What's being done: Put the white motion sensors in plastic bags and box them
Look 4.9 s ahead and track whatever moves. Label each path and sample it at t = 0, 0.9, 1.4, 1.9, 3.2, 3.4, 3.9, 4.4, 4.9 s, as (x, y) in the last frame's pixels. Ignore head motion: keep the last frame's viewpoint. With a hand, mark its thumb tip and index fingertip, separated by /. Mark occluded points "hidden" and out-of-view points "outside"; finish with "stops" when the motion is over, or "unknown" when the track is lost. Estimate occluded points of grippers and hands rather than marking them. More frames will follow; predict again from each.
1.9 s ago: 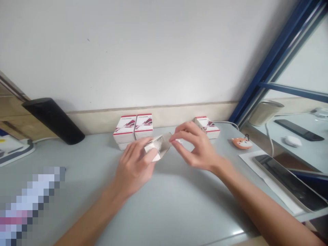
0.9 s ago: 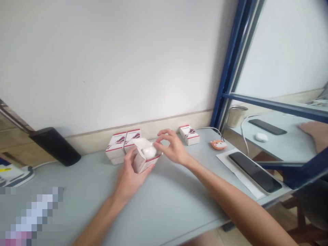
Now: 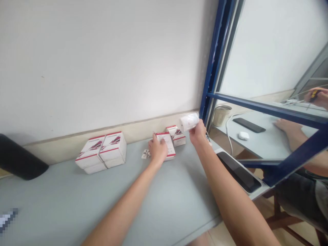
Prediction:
red and white cardboard box: (166, 146) (158, 153) stops
white motion sensor: (189, 122) (128, 172) (121, 174) (126, 178) (120, 178) (123, 184) (126, 184) (122, 180) (114, 173)
clear plastic bag: (189, 122) (145, 137) (130, 154) stops
left hand: (165, 141)/(158, 133) (117, 169)/(127, 166) (112, 170)/(123, 164) (117, 176)/(134, 171) (114, 174)/(127, 176) (117, 178)/(132, 177) (119, 178)/(131, 178) (115, 176)/(127, 175) (107, 171)/(120, 167)
right hand: (196, 119)/(196, 119) (159, 128)/(162, 127) (135, 152)/(132, 148) (134, 155)/(136, 162) (159, 128)/(161, 121) (167, 123)/(174, 114) (169, 127)/(174, 118) (146, 143)/(147, 143) (142, 157)/(136, 147)

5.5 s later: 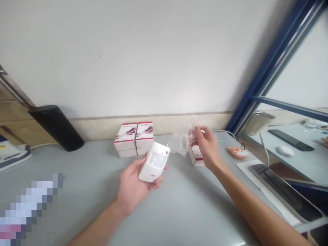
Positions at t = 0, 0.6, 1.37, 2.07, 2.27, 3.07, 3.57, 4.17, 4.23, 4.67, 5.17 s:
white motion sensor: (155, 162) (160, 167) (161, 166) (162, 162) (165, 161) (163, 161) (163, 163) (149, 153) (149, 154) (164, 150) (158, 159)
clear plastic bag: (184, 137) (183, 134) (172, 139) (167, 140) (162, 144) (165, 159) (165, 161) (152, 154) (151, 154) (166, 151) (161, 159)
left hand: (148, 158)/(159, 158) (154, 162)/(165, 161) (154, 158)/(159, 147) (157, 157)/(162, 152) (161, 162)/(161, 150) (166, 170)/(161, 152) (168, 176)/(165, 159) (150, 149)/(151, 139) (150, 149)/(151, 140) (159, 158)/(140, 136) (164, 166)/(159, 151)
right hand: (196, 124)/(196, 131) (197, 126)/(191, 132) (173, 151)/(167, 145) (165, 161)/(165, 145) (164, 164)/(165, 145) (168, 175)/(167, 167) (166, 179)/(163, 171) (169, 157)/(171, 138) (166, 161)/(169, 141) (179, 144)/(184, 148) (176, 149)/(175, 152)

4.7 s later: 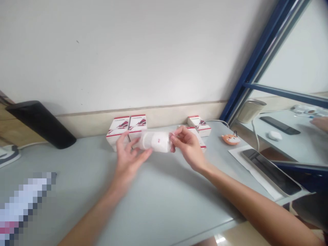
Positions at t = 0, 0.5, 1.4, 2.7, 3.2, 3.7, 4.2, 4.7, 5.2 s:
red and white cardboard box: (198, 140) (198, 140) (198, 140) (194, 142) (169, 148) (155, 158) (150, 161) stops
white motion sensor: (156, 142) (152, 152) (151, 145) (217, 109) (182, 124) (165, 142) (148, 160) (148, 158) (148, 157)
clear plastic bag: (156, 142) (153, 151) (148, 145) (217, 109) (182, 124) (164, 141) (148, 159) stops
left hand: (151, 150)/(131, 130) (158, 158)/(152, 144) (139, 154)/(141, 152) (203, 140)/(193, 130) (163, 159)/(173, 148) (157, 172)/(142, 155) (156, 169)/(134, 167) (156, 167)/(137, 163) (154, 166)/(134, 159)
right hand: (170, 136)/(176, 139) (168, 141)/(168, 144) (165, 143)/(168, 150) (209, 105)/(228, 104) (174, 137)/(190, 104) (156, 173)/(149, 158) (171, 144)/(168, 137) (174, 142)/(168, 136) (171, 139)/(172, 141)

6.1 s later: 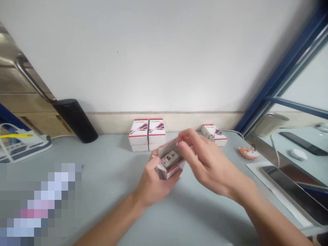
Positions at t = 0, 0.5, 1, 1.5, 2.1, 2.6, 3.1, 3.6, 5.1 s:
red and white cardboard box: (171, 164) (172, 163) (172, 162) (173, 160) (174, 161) (177, 162) (179, 164) (179, 166) (138, 124)
small white mounting bracket: (171, 159) (170, 156) (170, 156) (172, 156) (171, 157) (171, 154) (172, 153) hidden hidden
right hand: (178, 149)/(179, 150) (183, 149)/(179, 153) (173, 149)/(175, 146) (185, 154)/(179, 152) (193, 148)/(181, 153) (184, 156)/(178, 144) (182, 150)/(183, 136) (182, 151)/(181, 151) (138, 135)/(139, 119)

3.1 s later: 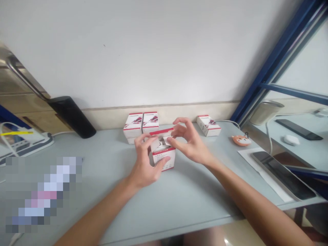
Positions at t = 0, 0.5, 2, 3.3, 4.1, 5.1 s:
red and white cardboard box: (163, 152) (164, 153) (130, 117) (133, 117) stops
red and white cardboard box: (209, 125) (209, 125) (209, 125) (169, 144) (179, 144) (169, 138)
left hand: (165, 157)/(158, 139) (167, 154)/(153, 141) (126, 128)/(130, 121) (175, 155)/(163, 130) (176, 160)/(176, 145) (165, 149)/(169, 132)
right hand: (169, 139)/(171, 127) (170, 141)/(169, 141) (130, 128)/(131, 113) (176, 146)/(174, 134) (194, 125)/(187, 123) (180, 140)/(176, 139)

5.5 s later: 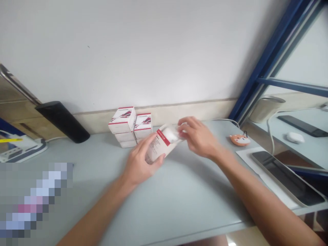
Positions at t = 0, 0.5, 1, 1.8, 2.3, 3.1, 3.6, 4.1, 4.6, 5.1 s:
red and white cardboard box: (160, 146) (166, 152) (159, 147) stops
white motion sensor: (171, 134) (188, 127) (167, 163) (167, 163) (165, 159) (173, 170) (166, 172) (165, 169) (161, 165) (160, 166)
clear plastic bag: (173, 133) (188, 127) (168, 160) (170, 130) stops
left hand: (161, 154)/(158, 136) (161, 152)/(158, 137) (163, 153)/(169, 145) (159, 156)/(165, 144) (156, 154)/(167, 146) (168, 161)/(181, 157) (163, 161)/(176, 156) (160, 158)/(170, 154) (155, 157)/(167, 153) (155, 155)/(166, 153)
right hand: (183, 134)/(179, 135) (200, 114)/(198, 118) (170, 136)/(174, 141) (196, 119)/(195, 117) (171, 134)/(173, 144) (215, 108)/(215, 113) (211, 109)/(214, 115) (209, 108)/(215, 113) (180, 131)/(185, 136) (173, 141)/(175, 146)

